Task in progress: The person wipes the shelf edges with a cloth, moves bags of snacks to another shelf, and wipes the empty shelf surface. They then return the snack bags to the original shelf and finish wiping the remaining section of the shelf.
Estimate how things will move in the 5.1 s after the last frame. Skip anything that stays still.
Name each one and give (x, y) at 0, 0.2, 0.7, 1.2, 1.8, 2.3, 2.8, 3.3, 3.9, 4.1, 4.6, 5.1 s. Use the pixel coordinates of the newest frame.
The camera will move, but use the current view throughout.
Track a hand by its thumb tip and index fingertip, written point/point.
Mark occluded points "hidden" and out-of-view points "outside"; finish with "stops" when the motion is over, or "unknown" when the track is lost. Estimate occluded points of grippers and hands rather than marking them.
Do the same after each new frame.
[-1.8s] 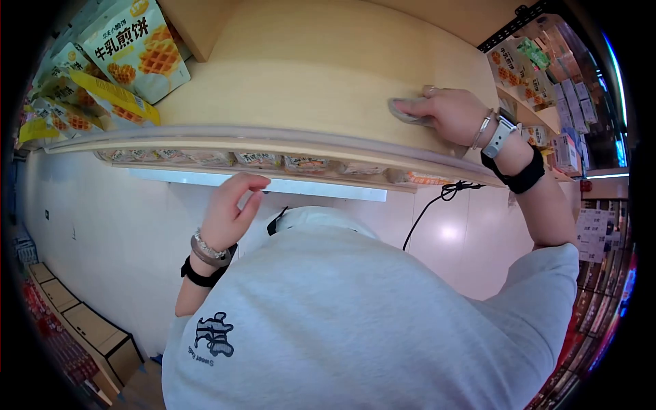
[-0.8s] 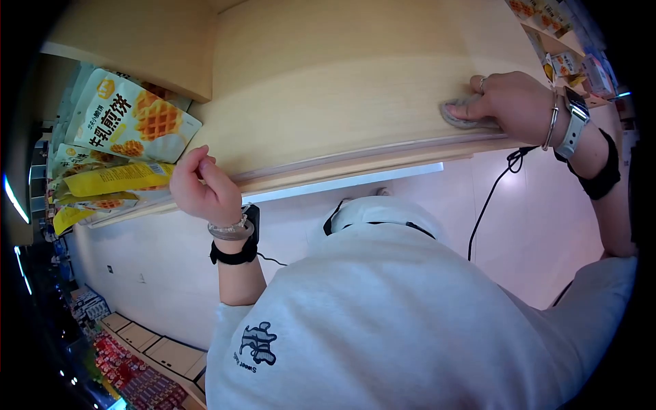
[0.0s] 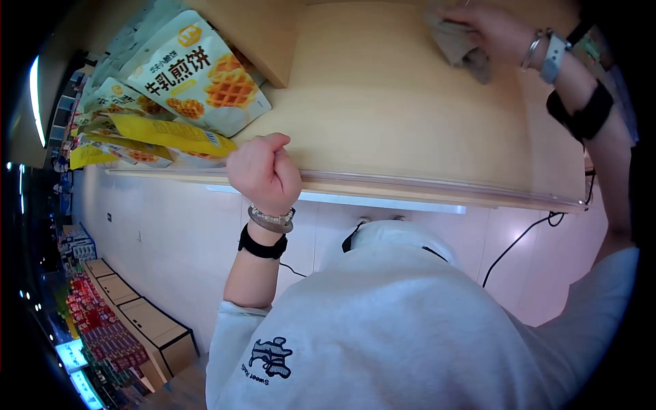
gray cleaning cloth: (458, 43) (435, 40) (399, 34) (399, 34) (399, 34) (399, 34) (399, 34) (388, 41) (383, 55) (362, 64) (320, 83) (329, 84)
knotted black cable: (555, 218) (555, 218) (555, 218) (555, 218) (555, 218) (539, 301) (370, 272) (328, 252) (330, 250) stops
left hand: (272, 147)/(285, 143) (273, 150)/(283, 143) (272, 150)/(283, 144) (465, 262)/(488, 264) (510, 284)/(523, 247) (504, 300)/(507, 298) (351, 294)/(354, 289) (332, 278)/(334, 272) (336, 274)/(337, 270) (336, 275)/(336, 271) (332, 273)/(335, 269) (334, 278)/(332, 272)
right hand: (466, 36)/(439, 18) (418, 14)/(397, 1) (390, 9)/outside (580, 134)/(564, 93) (603, 280)/(600, 238) (611, 196)/(585, 140) (404, 1)/outside (337, 19)/(323, 15) (325, 36)/(312, 37) (328, 60)/(303, 65) (312, 85)/(294, 84) (344, 143)/(305, 157)

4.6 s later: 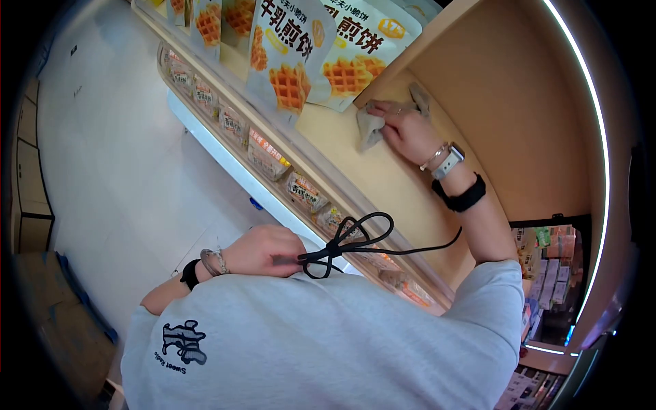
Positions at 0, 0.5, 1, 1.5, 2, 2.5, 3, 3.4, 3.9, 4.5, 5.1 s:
gray cleaning cloth: (373, 125) (384, 135) (387, 136) (391, 128) (386, 128) (383, 126) (370, 135) (375, 123) (356, 145) (363, 127) (404, 139)
knotted black cable: (334, 248) (335, 251) (336, 259) (337, 264) (334, 262) (335, 261) (333, 263) (376, 292) (392, 275) stops
left hand: (295, 267)/(302, 265) (296, 272)/(297, 266) (299, 276)/(305, 273) (303, 282)/(306, 277) (299, 279)/(306, 276) (297, 275)/(304, 270) (286, 241)/(294, 228) (341, 301)/(368, 293) (331, 258)/(345, 251) (296, 241)/(312, 239) (239, 197)/(249, 193)
right hand: (383, 128)/(371, 114) (376, 182)/(348, 168) (381, 186)/(343, 172) (406, 136)/(383, 110) (398, 128)/(378, 111) (395, 125)/(381, 105) (384, 136)/(368, 113) (388, 122)/(384, 106) (372, 160)/(359, 128) (376, 123)/(380, 114) (380, 116)/(377, 109)

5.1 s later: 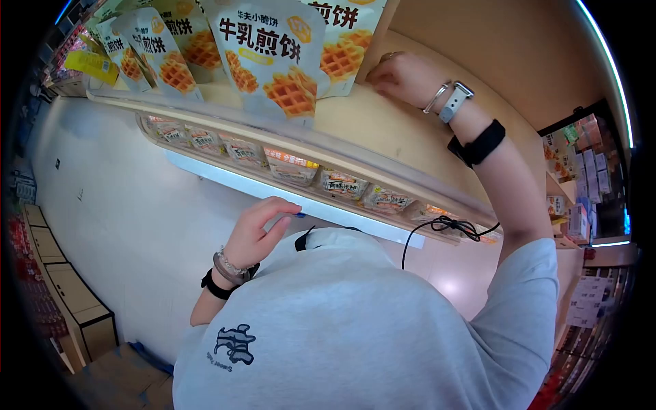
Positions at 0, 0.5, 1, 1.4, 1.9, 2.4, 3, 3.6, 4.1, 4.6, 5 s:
gray cleaning cloth: (417, 94) (455, 91) stops
left hand: (287, 220)/(295, 212) (303, 193)/(317, 187) (366, 147)/(380, 148) (369, 145)/(383, 145) (367, 146)/(382, 144) (365, 148)/(379, 145) (364, 150)/(378, 147) stops
right hand: (383, 83)/(377, 77) (375, 89)/(377, 88) (374, 89)/(377, 87) (372, 86)/(373, 83) (374, 80)/(374, 78) (391, 53)/(391, 52) (403, 55)/(411, 61) (378, 78)/(379, 73) (376, 73)/(375, 69) (376, 70)/(376, 69) (377, 65)/(378, 64)

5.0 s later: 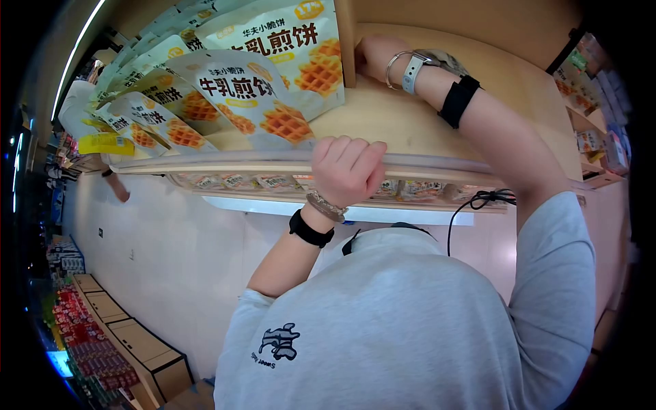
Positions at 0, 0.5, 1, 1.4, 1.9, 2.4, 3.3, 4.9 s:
right hand: (363, 63)/(363, 61) (365, 59)/(365, 58) (368, 77)/(365, 74) (363, 77)/(363, 74) (361, 67)/(365, 61) (367, 65)/(364, 58) (374, 52)/(376, 54) (370, 69)/(366, 65)

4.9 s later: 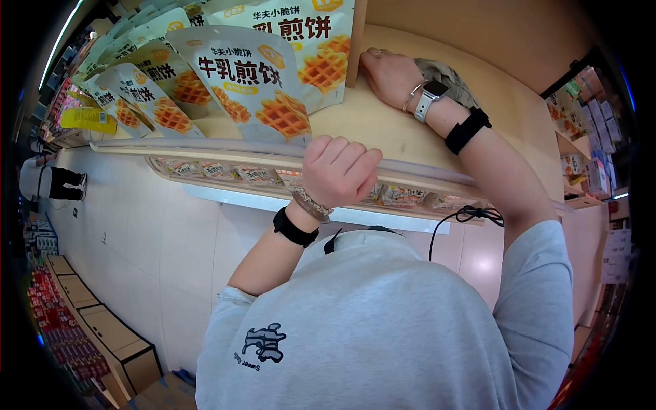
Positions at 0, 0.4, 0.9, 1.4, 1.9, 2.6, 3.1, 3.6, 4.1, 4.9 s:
right hand: (372, 71)/(369, 66) (367, 70)/(365, 68) (365, 67)/(364, 67) (366, 56)/(363, 60) (383, 68)/(380, 69) (368, 92)/(363, 86) (369, 93)/(364, 90) (399, 117)/(399, 116) (413, 145)/(413, 145) (401, 136)/(406, 133)

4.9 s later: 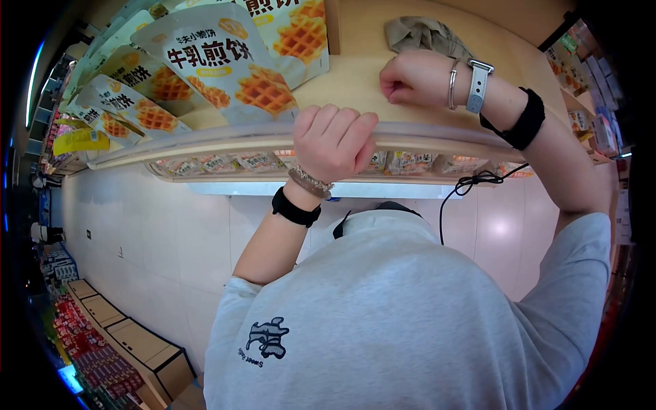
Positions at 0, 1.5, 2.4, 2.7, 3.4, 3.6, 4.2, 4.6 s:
gray cleaning cloth: (425, 37) (425, 37) (425, 37) (425, 37) (425, 37) (425, 37) (423, 40) (404, 1)
right hand: (396, 97)/(401, 93) (509, 186)/(510, 161) (493, 211)/(493, 197) (499, 220)/(499, 191) (500, 240)/(486, 216) (565, 237)/(561, 202) (408, 32)/(408, 17) outside

